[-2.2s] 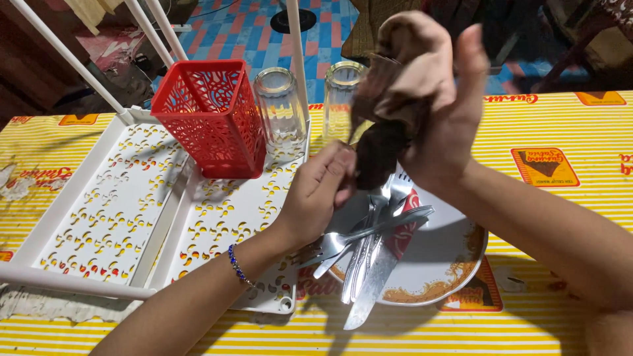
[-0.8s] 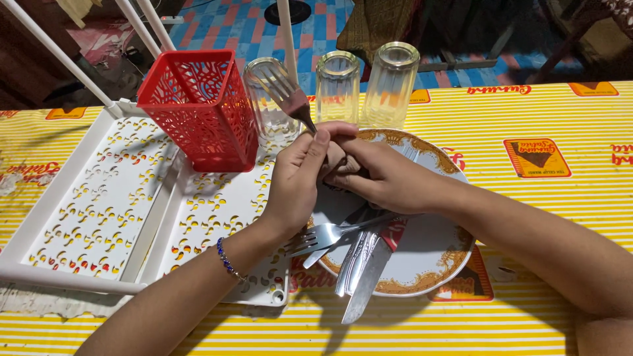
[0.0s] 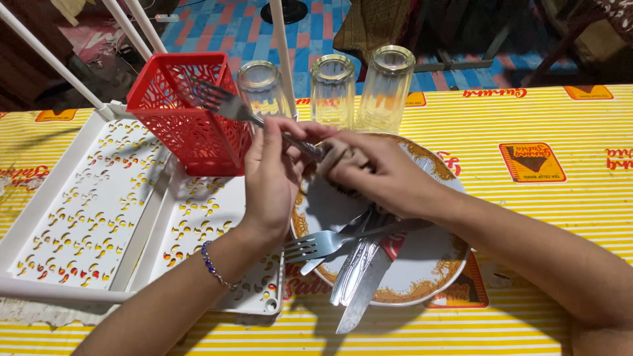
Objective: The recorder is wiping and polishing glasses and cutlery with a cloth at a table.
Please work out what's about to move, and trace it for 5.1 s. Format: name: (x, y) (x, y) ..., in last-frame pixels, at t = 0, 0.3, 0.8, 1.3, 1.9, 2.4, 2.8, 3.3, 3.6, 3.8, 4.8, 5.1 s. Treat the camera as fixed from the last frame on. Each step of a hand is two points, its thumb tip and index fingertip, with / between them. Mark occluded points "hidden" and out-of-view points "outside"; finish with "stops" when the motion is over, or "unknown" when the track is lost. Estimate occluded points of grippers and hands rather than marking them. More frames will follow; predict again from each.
beige cloth with black pattern: (343, 158) (375, 116) (401, 111) (362, 157) (360, 150) (358, 136) (333, 163) (333, 177) (332, 185) (327, 191) (360, 138) (386, 140)
metal fork: (263, 124) (286, 152) (346, 164) (347, 153) (350, 151) (306, 134) (307, 123) (238, 73) (157, 29) (181, 48) (194, 77) (194, 77)
metal fork: (356, 235) (356, 235) (356, 235) (356, 235) (356, 235) (356, 235) (356, 235) (356, 235) (356, 235) (356, 235) (352, 230) (315, 177)
left hand: (264, 122)/(300, 137) (278, 128)/(295, 151) (351, 173)/(340, 210) (343, 166)/(340, 205) (346, 169)/(334, 209) (323, 146)/(338, 143) (318, 146)/(334, 122) (258, 86)/(274, 71) (164, 49)/(166, 43) (183, 63)/(168, 43) (342, 247)/(325, 241) (310, 189)/(294, 191)
right hand: (335, 176)/(324, 158) (389, 115)/(366, 105) (405, 100)/(413, 69) (361, 121)/(346, 147) (361, 117)/(346, 136) (375, 116)/(353, 114) (326, 170)/(312, 140) (326, 194)/(320, 174) (325, 202)/(321, 181) (323, 207)/(317, 186) (367, 145)/(371, 117) (387, 141)/(399, 110)

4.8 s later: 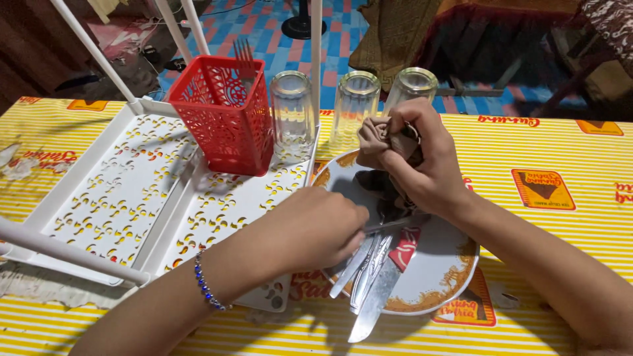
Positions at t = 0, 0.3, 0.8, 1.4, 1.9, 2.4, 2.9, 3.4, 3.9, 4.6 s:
beige cloth with black pattern: (386, 143) (412, 146) (383, 170) (388, 178) (385, 179) (380, 173) (380, 185) (388, 180) (376, 143) (414, 130)
metal fork: (371, 228) (343, 176) (355, 138) (348, 167) (346, 154) (349, 135) (315, 151) (316, 146) (350, 168) (358, 164)
left hand: (360, 244)/(344, 238) (337, 186)/(320, 187) (368, 148)/(316, 76) (367, 166)/(359, 138) (360, 147)/(367, 134) (359, 135)/(378, 137) (334, 145)/(362, 137) (318, 140)/(343, 152) (355, 181)/(360, 191) (371, 175)/(363, 194)
right hand: (391, 151)/(399, 124) (413, 147)/(427, 120) (370, 158)/(362, 141) (369, 172)/(357, 171) (387, 197)/(355, 162) (373, 192)/(358, 151) (377, 204)/(360, 170) (400, 183)/(383, 159) (377, 162)/(361, 149) (414, 137)/(415, 121)

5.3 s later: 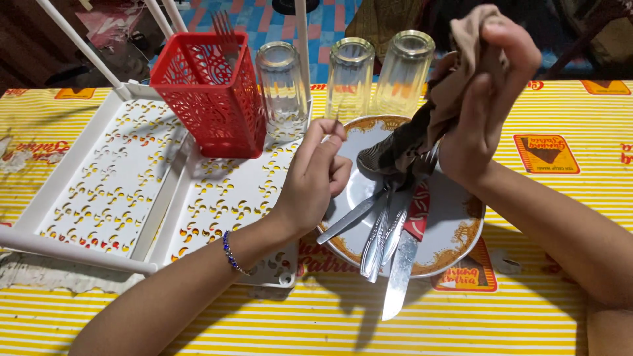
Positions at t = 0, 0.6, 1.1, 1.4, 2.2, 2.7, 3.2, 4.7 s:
beige cloth with black pattern: (450, 99) (400, 70) (376, 130) (411, 96) (405, 92) (384, 162) (375, 134) (363, 137)
metal fork: (335, 124) (353, 145) (352, 140) (356, 146) (345, 143) (368, 149) (378, 99) (427, 138)
left hand: (339, 141)/(348, 148) (353, 149)/(361, 167) (351, 143)/(365, 161) (356, 151)/(369, 166) (349, 146)/(360, 161) (366, 155)/(365, 186) (354, 147)/(361, 175) (362, 162)/(357, 125)
right hand: (475, 77)/(476, 38) (404, 99)/(387, 72) (381, 129)/(364, 109) (418, 87)/(404, 58) (403, 82)/(415, 56) (378, 139)/(362, 125) (412, 145)/(351, 88) (374, 151)/(365, 71)

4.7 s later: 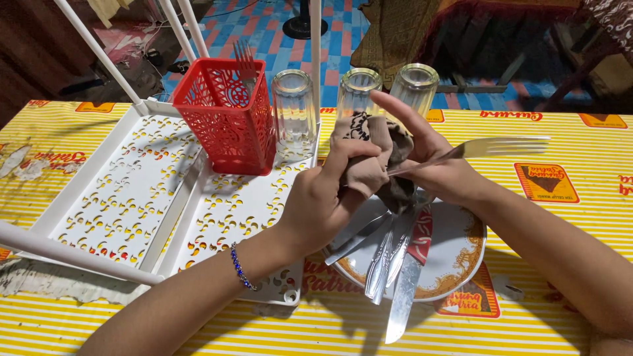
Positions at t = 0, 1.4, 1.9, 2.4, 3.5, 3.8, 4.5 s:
beige cloth with black pattern: (374, 156) (385, 145) (435, 77) (459, 63) (372, 107) (374, 146) (421, 121)
metal fork: (435, 160) (374, 106) (350, 134) (344, 201) (356, 180) stops
left hand: (373, 180)/(369, 146) (338, 132)/(353, 127) (330, 136)/(334, 159) (332, 206)/(320, 218) (353, 79)/(359, 60) (377, 108)/(379, 70) (385, 150)/(395, 143)
right hand: (384, 170)/(377, 96) (400, 149)/(397, 122) (539, 61)/(529, 38) (569, 74)/(550, 52) (424, 141)/(431, 74) (400, 188)/(386, 160) (454, 129)/(452, 74)

